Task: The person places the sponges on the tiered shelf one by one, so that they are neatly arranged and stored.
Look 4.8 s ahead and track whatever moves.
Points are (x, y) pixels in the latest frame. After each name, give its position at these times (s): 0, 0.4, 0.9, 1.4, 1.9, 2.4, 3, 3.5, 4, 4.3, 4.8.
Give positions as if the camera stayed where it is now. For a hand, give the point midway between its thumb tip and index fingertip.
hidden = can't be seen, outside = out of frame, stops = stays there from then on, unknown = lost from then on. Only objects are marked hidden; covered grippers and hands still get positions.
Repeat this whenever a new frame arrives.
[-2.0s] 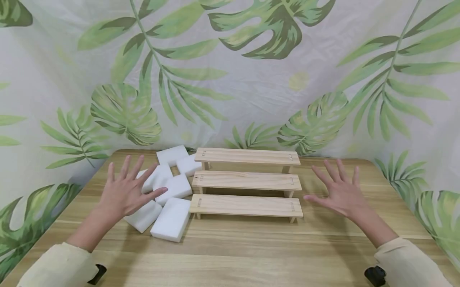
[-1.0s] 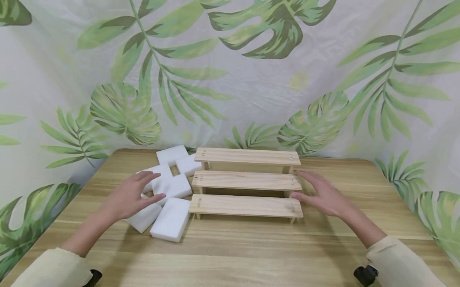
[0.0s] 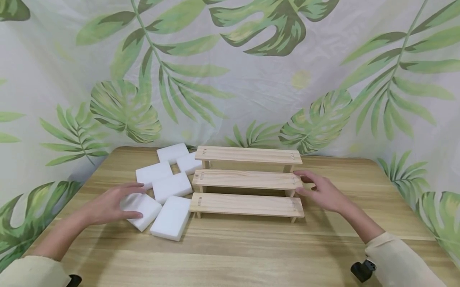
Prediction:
white rectangular sponge: (142, 210) (141, 210) (139, 209) (137, 211) (134, 211) (136, 203) (149, 191) (159, 186) (167, 179) (173, 177) (182, 177)
left hand: (138, 203) (137, 203) (131, 212) (126, 205) (123, 205) (125, 201) (138, 193) (148, 187) (156, 181) (162, 179) (171, 178)

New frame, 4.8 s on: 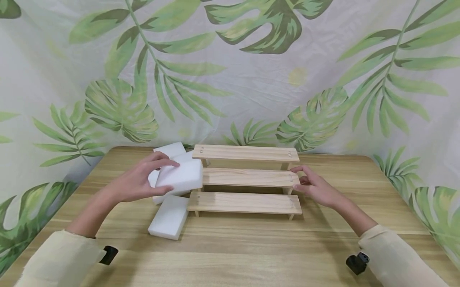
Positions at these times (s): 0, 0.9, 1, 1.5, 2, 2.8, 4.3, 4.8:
white rectangular sponge: (180, 176) (192, 173) (193, 172) (200, 172) (207, 170) (228, 163) (260, 151) (269, 147)
left hand: (169, 177) (180, 173) (182, 172) (189, 172) (196, 169) (214, 165) (244, 152) (254, 148)

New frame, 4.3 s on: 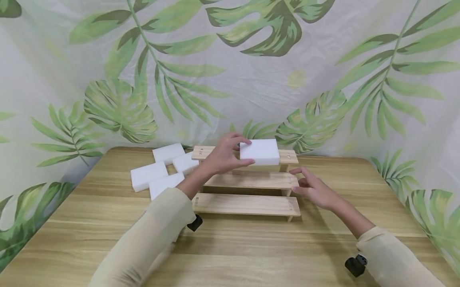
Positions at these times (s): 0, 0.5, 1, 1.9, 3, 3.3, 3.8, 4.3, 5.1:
white rectangular sponge: (259, 152) (268, 148) stops
left hand: (244, 154) (253, 149) (255, 150) (253, 151) (253, 151) (252, 149) (246, 145) (237, 152) (205, 161)

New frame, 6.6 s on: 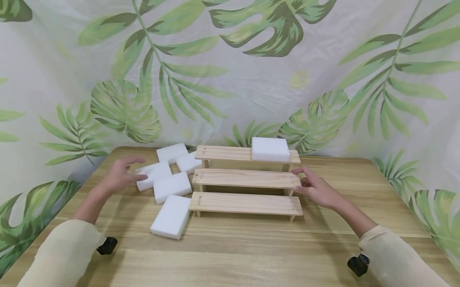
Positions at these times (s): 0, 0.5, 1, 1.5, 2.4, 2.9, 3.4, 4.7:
white rectangular sponge: (154, 175) (153, 175) (154, 174) (151, 174) (148, 169) (156, 163) (167, 155) (192, 148)
left hand: (140, 169) (140, 173) (141, 177) (138, 177) (132, 170) (140, 165) (149, 158) (175, 151)

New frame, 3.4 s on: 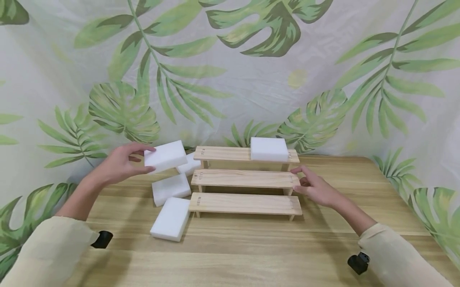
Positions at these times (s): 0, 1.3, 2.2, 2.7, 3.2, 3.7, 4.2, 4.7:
white rectangular sponge: (165, 156) (190, 149) (210, 147) (218, 147) (222, 147) stops
left hand: (148, 160) (173, 152) (192, 148) (201, 147) (206, 147) stops

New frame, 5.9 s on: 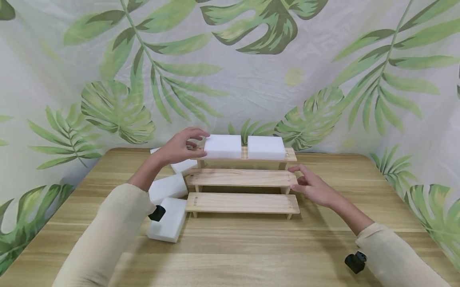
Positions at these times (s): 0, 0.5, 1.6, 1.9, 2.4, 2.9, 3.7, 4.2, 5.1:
white rectangular sponge: (168, 188) (168, 188) (168, 188) (168, 188) (166, 188) (164, 187) (161, 185) (159, 183) (159, 179)
left hand: (200, 145) (181, 151) (163, 187) (162, 191) (160, 190) (157, 192) (153, 186) (151, 184) (149, 181)

